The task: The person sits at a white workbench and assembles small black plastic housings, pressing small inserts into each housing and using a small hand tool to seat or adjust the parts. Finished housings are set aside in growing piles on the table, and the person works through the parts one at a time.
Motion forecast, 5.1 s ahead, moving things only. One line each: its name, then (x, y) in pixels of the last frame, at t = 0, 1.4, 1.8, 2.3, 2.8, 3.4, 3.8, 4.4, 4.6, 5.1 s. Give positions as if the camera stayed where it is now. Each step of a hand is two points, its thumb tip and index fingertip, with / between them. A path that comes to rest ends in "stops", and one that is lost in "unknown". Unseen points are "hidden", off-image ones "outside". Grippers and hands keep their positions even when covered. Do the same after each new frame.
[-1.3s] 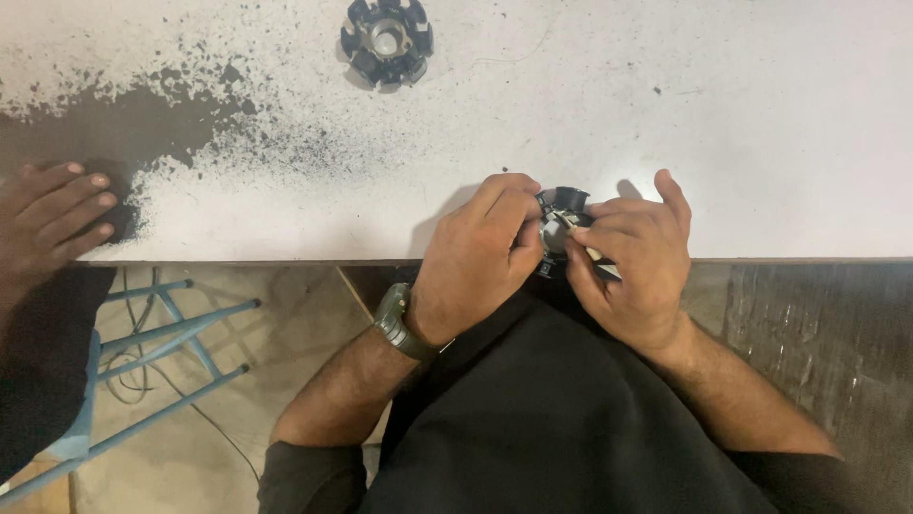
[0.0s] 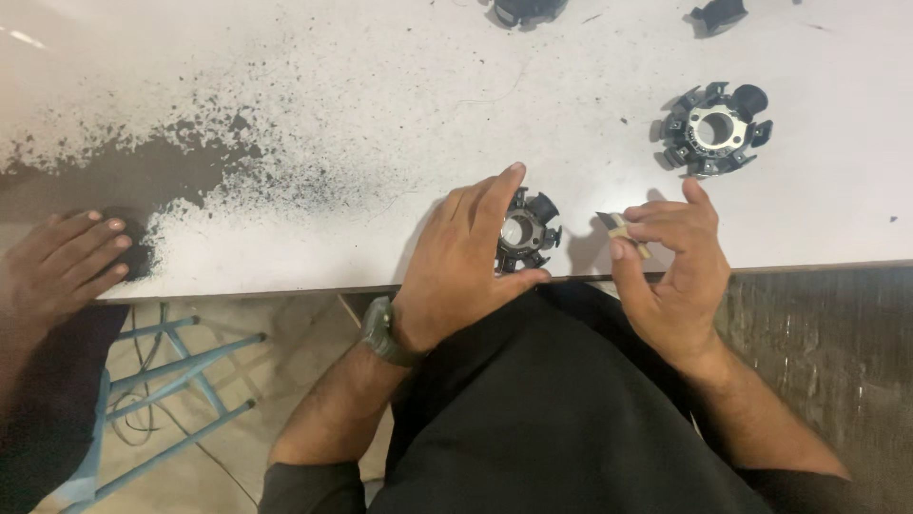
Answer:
small blade with taped handle: (621, 233) (561, 251) (571, 252) (566, 248) (571, 239) (556, 250) (554, 254) (666, 201) (714, 172) (758, 164)
black stator housing with metal ring: (516, 231) (521, 242) (522, 239) (517, 240) (514, 244) (520, 245) (521, 245) (626, 202) (677, 177) (723, 170)
black stator housing with metal ring: (525, 7) (525, 7) (525, 7) (525, 7) (525, 7) (525, 7) (525, 7) (525, 7) outside (520, 108)
left hand: (543, 284)/(516, 163) (530, 252)/(525, 236) (524, 238)/(516, 231) (521, 234)/(510, 225) (501, 242)/(505, 224) (507, 231)/(503, 211) (504, 245)/(505, 219) (538, 112)/(511, 14) (553, 45)/outside (479, 161)/(514, 54)
right hand: (619, 237)/(637, 228) (551, 246)/(552, 234) (556, 248)/(560, 235) (558, 244)/(563, 235) (555, 233)/(561, 220) (543, 245)/(545, 237) (543, 245)/(545, 240) (642, 193)/(656, 191) (704, 176)/(717, 176) (754, 169)/(774, 170)

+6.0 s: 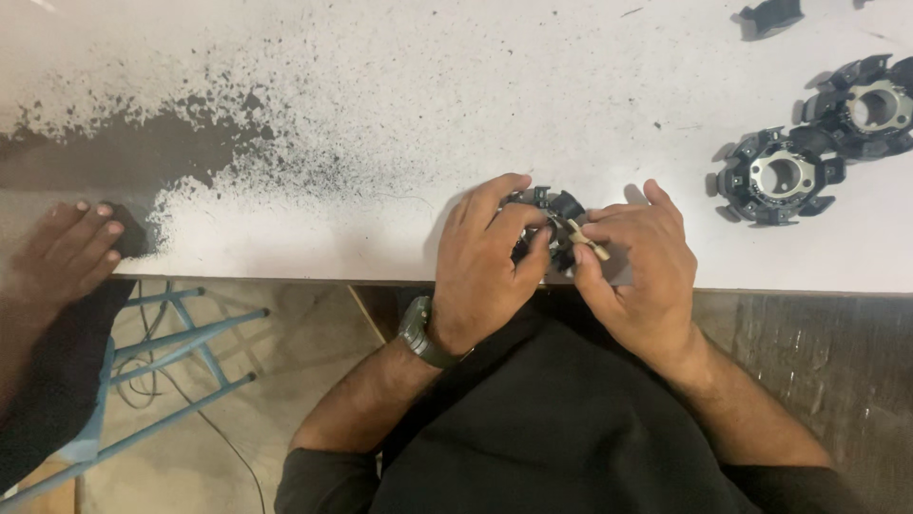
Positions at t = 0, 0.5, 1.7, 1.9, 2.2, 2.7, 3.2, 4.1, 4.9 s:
small blade with taped handle: (586, 240) (585, 243) (600, 242) (606, 231) (602, 236) (587, 250) (580, 251) outside outside
black stator housing with metal ring: (544, 231) (546, 230) (543, 236) (547, 233) (540, 232) (555, 239) (554, 241) (796, 186) hidden
left hand: (542, 238)/(537, 218) (556, 237)/(551, 219) (525, 218)/(507, 187) (538, 229)/(529, 191) (523, 224)/(527, 207) (539, 225)/(535, 208) (531, 244)/(535, 223) (783, 236)/(868, 124) (644, 221)/(670, 148)
right hand: (583, 244)/(595, 229) (577, 238)/(582, 225) (596, 234)/(605, 223) (599, 226)/(610, 214) (584, 227)/(591, 216) (574, 244)/(580, 234) (568, 240)/(578, 232) outside outside

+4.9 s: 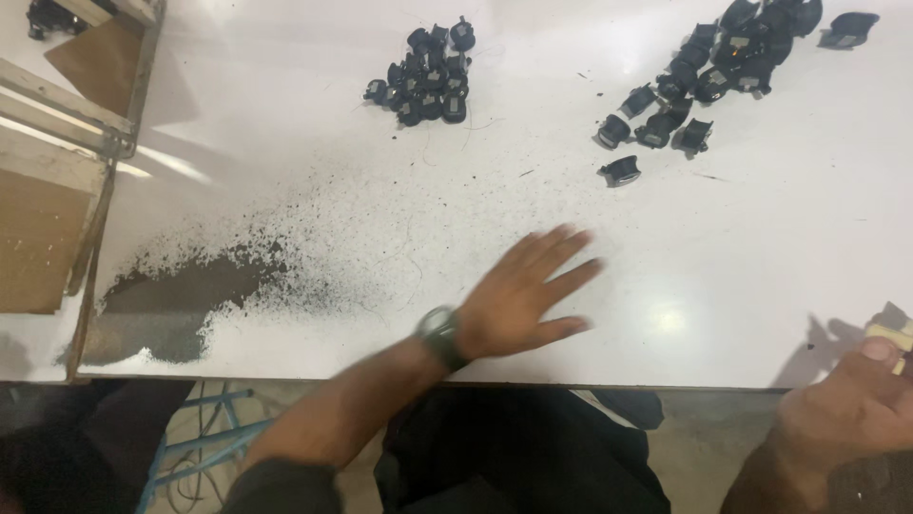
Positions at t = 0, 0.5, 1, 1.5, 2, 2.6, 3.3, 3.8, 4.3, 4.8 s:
small blade with taped handle: (890, 334) (612, 225) (523, 281) (431, 340) (622, 294) (578, 292) stops
pile of black plastic inserts: (713, 71) (713, 71) (713, 71) (713, 71) (713, 71) (670, 54) hidden hidden hidden hidden
left hand: (584, 323)/(599, 260) (456, 226)/(435, 163) (368, 410)/(364, 370) (450, 175)/(436, 145) (444, 402)/(434, 348) (444, 368)/(434, 342) outside/(530, 478) (587, 397)/(600, 371) (391, 395)/(392, 383) (529, 391)/(546, 367)
right hand: (861, 349)/(837, 337) (628, 219)/(634, 199) (638, 54)/(633, 37) (476, 391)/(456, 384) (650, 305)/(651, 284) (686, 94)/(694, 54) (409, 426)/(397, 364) (737, 434)/(720, 377) (701, 415)/(674, 357) (703, 390)/(678, 341)

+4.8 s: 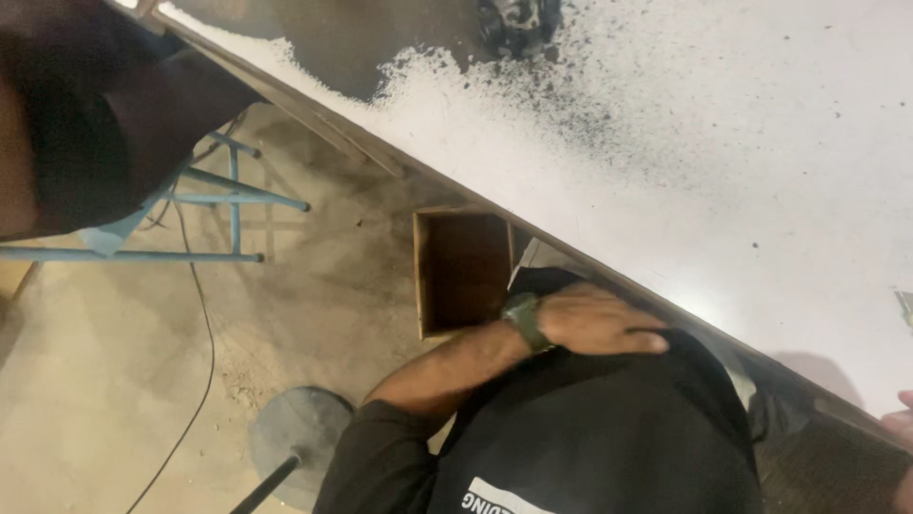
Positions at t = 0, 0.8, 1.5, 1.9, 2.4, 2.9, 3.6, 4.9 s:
small blade with taped handle: (906, 310) (911, 317) outside (866, 314) (791, 327) (793, 324) (788, 328) (805, 311)
black stator housing with metal ring: (516, 21) (556, 60) (668, 296) (674, 284) (674, 290) (684, 289) stops
left hand: (663, 348)/(663, 327) (587, 78)/outside (655, 357)/(802, 264) (733, 315)/(732, 281) (692, 298)/(706, 272) (692, 310)/(704, 293) (692, 288)/(697, 281) (678, 276)/(696, 266)
right hand: (877, 454)/(894, 403) (871, 339)/(911, 324) (858, 352)/(886, 336) (789, 318)/(821, 309) (713, 318)/(749, 311) (721, 317)/(750, 306) (723, 317)/(745, 308) (731, 296)/(761, 292)

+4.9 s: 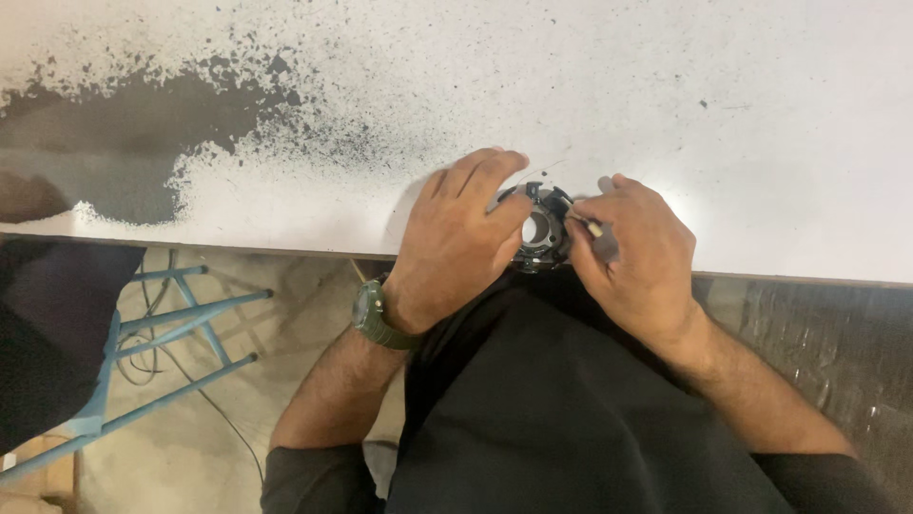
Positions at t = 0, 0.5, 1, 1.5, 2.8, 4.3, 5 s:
small blade with taped handle: (586, 221) (580, 246) (580, 244) (579, 225) (678, 209) (581, 235) (586, 226)
black stator housing with metal ring: (535, 227) (548, 232) (548, 230) (546, 223) (794, 130) stops
black stator housing with metal ring: hidden (254, 75) (254, 75) (254, 75) (522, 197) (537, 211) (525, 212)
left hand: (516, 226)/(522, 211) (529, 216)/(531, 195) (518, 226)/(514, 216) (501, 229)/(496, 224) (568, 236)/(551, 173) (535, 215)/(529, 207) (504, 191)/(486, 169)
right hand: (573, 219)/(585, 207) (564, 240)/(573, 232) (564, 235)/(571, 227) (567, 219)/(571, 209) (678, 213)/(704, 200) (569, 230)/(573, 217) (574, 221)/(580, 206)

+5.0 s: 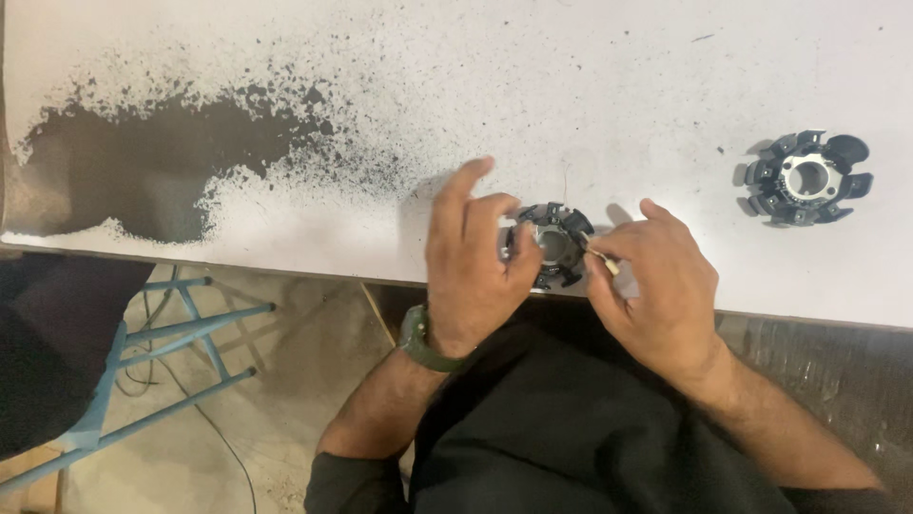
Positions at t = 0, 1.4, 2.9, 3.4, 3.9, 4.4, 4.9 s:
small blade with taped handle: (605, 260) (592, 261) (814, 190) (605, 262) (603, 261) (608, 264) (604, 256)
black stator housing with metal ring: (549, 246) (566, 251) (779, 191) (795, 190) stops
black stator housing with metal ring: hidden (355, 82) (555, 227) (560, 244) (565, 243) (568, 241) (570, 238)
left hand: (526, 223)/(510, 202) (538, 242)/(538, 227) (566, 288)/(560, 168) (561, 251)/(554, 227) (568, 258)/(567, 239) (566, 242)/(557, 233) (564, 236)/(557, 230)
right hand: (593, 253)/(600, 240) (577, 256)/(583, 246) (805, 203)/(830, 198) (595, 263)/(606, 249) (591, 259)/(600, 245) (594, 257)/(600, 245) (590, 250)/(593, 237)

